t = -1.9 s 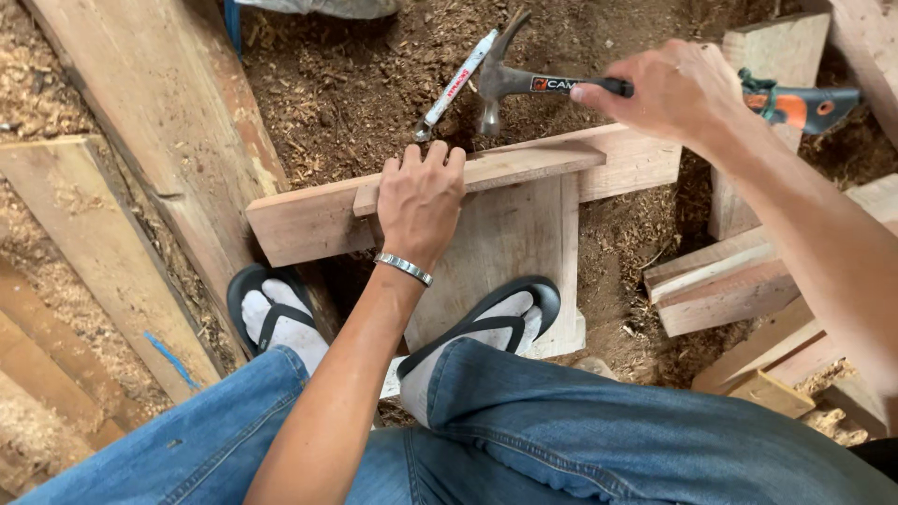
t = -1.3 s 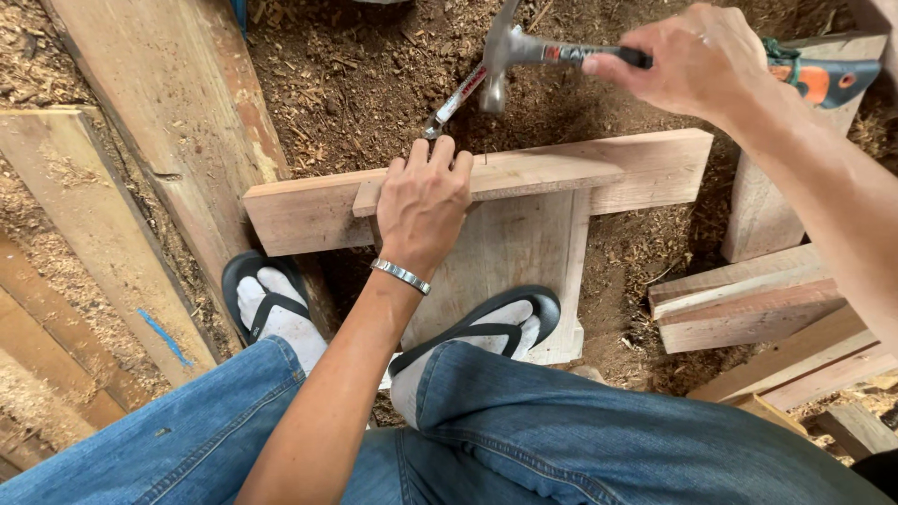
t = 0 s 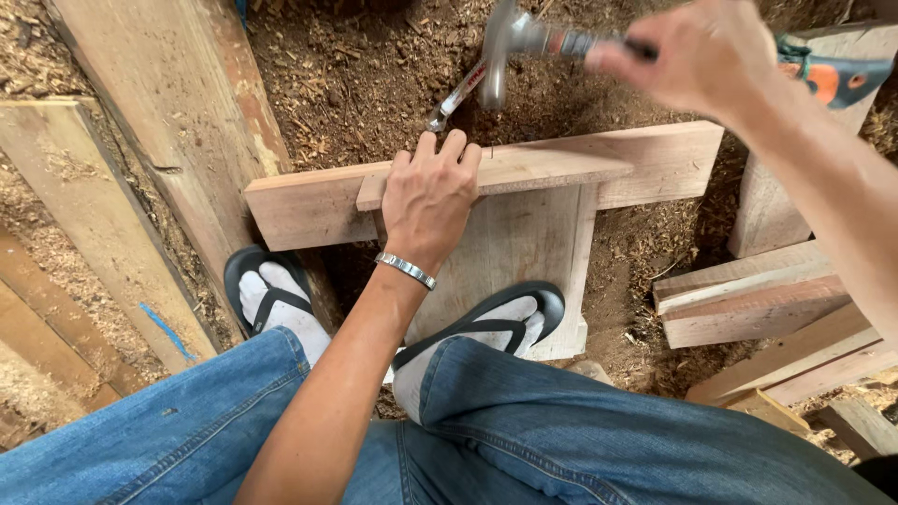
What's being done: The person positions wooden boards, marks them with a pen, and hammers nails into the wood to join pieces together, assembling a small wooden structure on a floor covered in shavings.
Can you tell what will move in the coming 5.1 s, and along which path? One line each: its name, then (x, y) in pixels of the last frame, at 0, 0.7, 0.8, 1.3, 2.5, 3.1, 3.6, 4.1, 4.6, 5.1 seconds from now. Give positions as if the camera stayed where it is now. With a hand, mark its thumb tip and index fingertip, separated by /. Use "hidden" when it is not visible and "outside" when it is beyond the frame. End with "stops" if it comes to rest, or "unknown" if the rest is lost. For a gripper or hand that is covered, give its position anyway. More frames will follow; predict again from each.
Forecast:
claw hammer with orange and dark grip: (606, 46) (613, 80) (619, 52) (616, 80) (610, 88) (614, 96) (618, 67) (624, 66) (613, 85) (613, 88)
right hand: (595, 62)/(646, 64) (603, 89)/(643, 91) (606, 74)/(645, 87) (605, 88)/(652, 92) (600, 94)/(649, 106) (602, 98)/(647, 104) (604, 97)/(647, 100) (612, 93)/(655, 105) (605, 103)/(644, 88) (606, 100)/(655, 76)

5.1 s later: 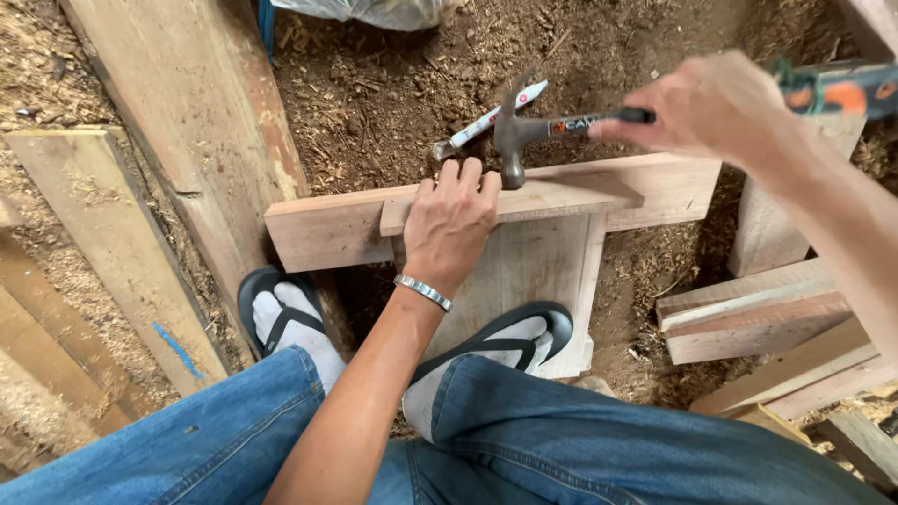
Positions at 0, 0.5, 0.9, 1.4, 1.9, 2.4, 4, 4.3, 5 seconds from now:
claw hammer with orange and dark grip: (615, 119) (617, 107) (617, 112) (670, 86) (755, 383) outside (536, 447) stops
clear plastic jar of nails: hidden hidden hidden hidden (616, 379) (616, 379) (598, 384) (593, 379) (611, 402)
left hand: (477, 197)/(477, 197) (478, 198)/(480, 193) (472, 195)/(476, 194) (482, 223)/(479, 195) (495, 207)/(521, 181) (516, 203)/(531, 187) (620, 233)/(574, 201) (618, 260)/(583, 236) (563, 236)/(558, 213)
right hand: (609, 130)/(653, 109) (607, 132)/(664, 119) (606, 127)/(669, 119) (658, 97)/(699, 136) (745, 392)/(700, 410) outside (615, 403)/(619, 396) (591, 386)/(598, 388) (612, 411)/(610, 420)

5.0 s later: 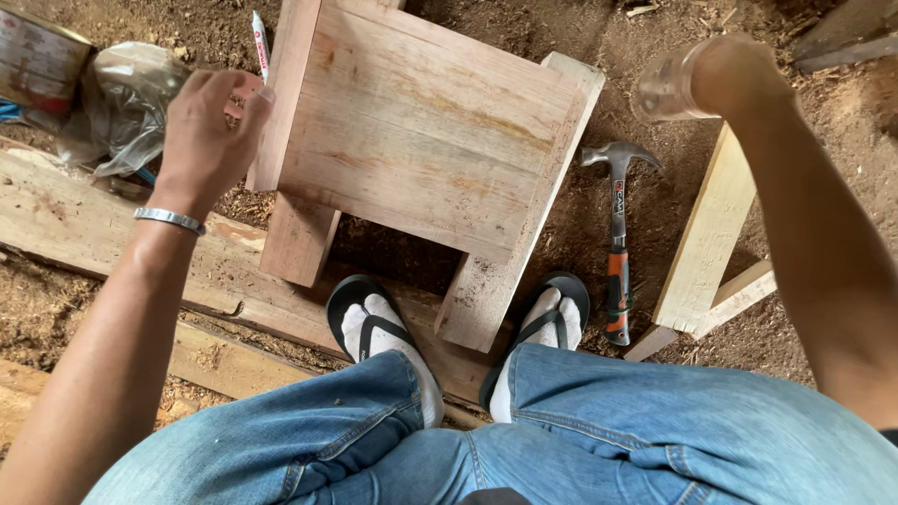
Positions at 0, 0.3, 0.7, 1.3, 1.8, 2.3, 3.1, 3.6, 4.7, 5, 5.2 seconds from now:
clear plastic jar of nails: (673, 86) (515, 114) (490, 139) (500, 146) (504, 157) (492, 169) (496, 164) (496, 164) (485, 183) (499, 176) (511, 172)
small thin nail: hidden hidden hidden hidden hidden (528, 143) (489, 127) hidden hidden hidden hidden
left hand: (262, 97)/(247, 87) (270, 96)/(262, 91) (410, 181)/(405, 138) (461, 223)/(455, 166) (469, 198)/(459, 130) (500, 197)/(498, 131) (475, 131)/(477, 128) (457, 144)/(449, 144) (487, 221)/(484, 132) (493, 219)/(494, 131) (510, 172)/(511, 154)
right hand: (670, 97)/(691, 106) (527, 127)/(542, 138) (505, 149)/(514, 154) (500, 165)/(514, 163) (494, 174)/(514, 167) (556, 156)/(544, 177) (568, 95)/(564, 112) (505, 155)/(512, 162) (493, 194)/(504, 190) (519, 178)/(525, 167) (527, 173)/(531, 159)

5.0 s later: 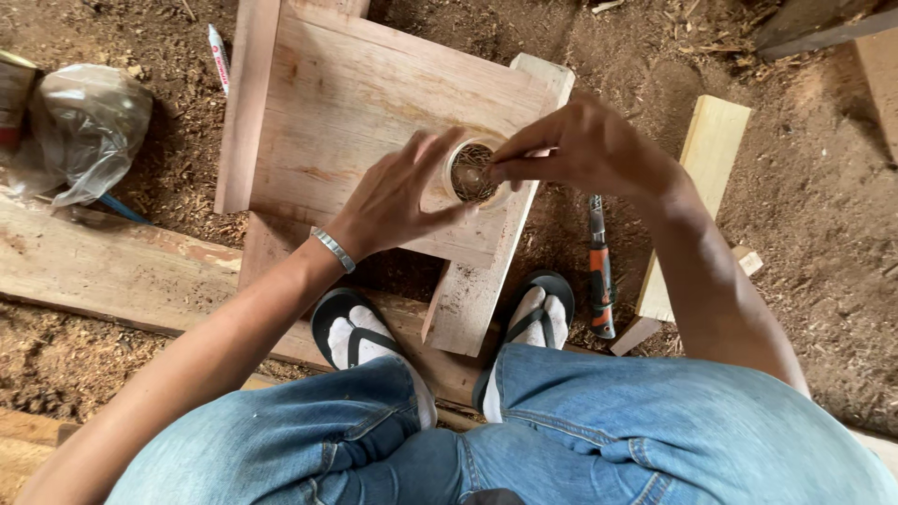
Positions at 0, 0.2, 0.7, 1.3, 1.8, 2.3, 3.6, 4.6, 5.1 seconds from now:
claw hammer with orange and dark grip: (598, 238) (598, 238) (598, 238) (598, 238) (598, 238) (599, 207) outside outside (46, 142)
clear plastic jar of nails: (474, 171) (485, 165) (485, 165) (677, 42) (443, 129) stops
small thin nail: hidden (488, 151) (465, 119) (401, 96) hidden hidden hidden hidden hidden
left hand: (472, 214)/(466, 127) (483, 164)/(483, 147) (451, 128)/(446, 117) (391, 106)/(381, 105) (217, 75)/(207, 92) unknown
right hand: (494, 170)/(500, 160) (502, 166)/(505, 152) (488, 209)/(491, 105) (648, 47)/outside (583, 229)/(608, 222) (638, 209)/(641, 217) (319, 15)/outside (221, 106)/(227, 86) unknown

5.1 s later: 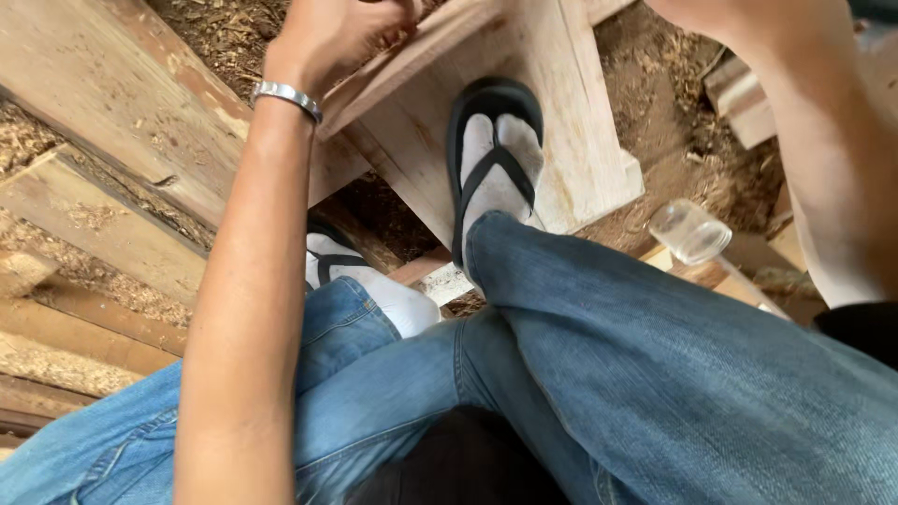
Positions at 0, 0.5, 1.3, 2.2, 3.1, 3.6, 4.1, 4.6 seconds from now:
left hand: (406, 12)/(409, 21) (468, 23)/(466, 13) (480, 49)/(479, 47) (485, 52)/(487, 47) stops

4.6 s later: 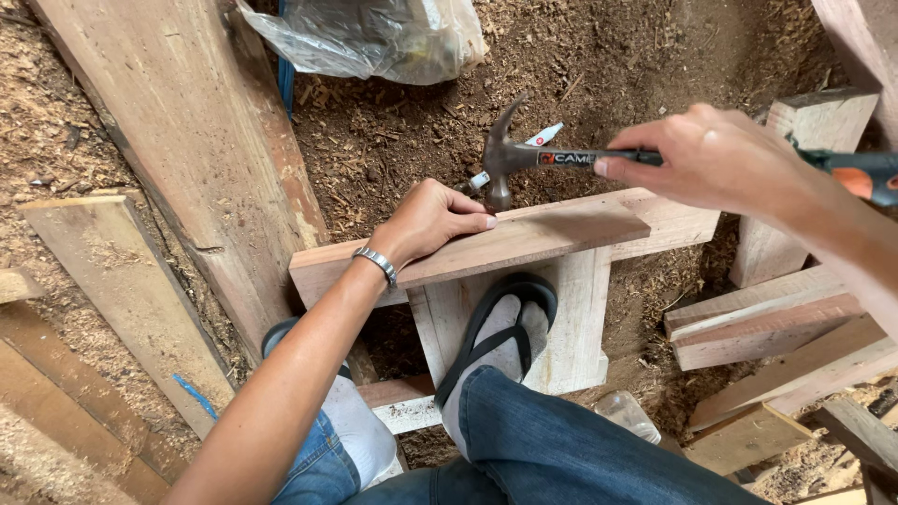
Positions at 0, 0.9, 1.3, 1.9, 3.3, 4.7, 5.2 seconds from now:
claw hammer with orange and dark grip: (617, 157) (629, 144) (629, 126) (633, 130) (640, 133) (645, 127) (677, 50)
left hand: (493, 222)/(489, 218) (461, 239)/(472, 218) (461, 231)/(468, 224) (461, 227)/(474, 211) (467, 214)/(479, 198) (474, 203)/(484, 190) (481, 197)/(486, 193)
right hand: (614, 171)/(618, 157) (611, 157)/(624, 139) (614, 141)/(628, 137) (613, 147)/(624, 138) (619, 148)/(634, 135) (630, 144)/(649, 153) (664, 72)/(666, 83)

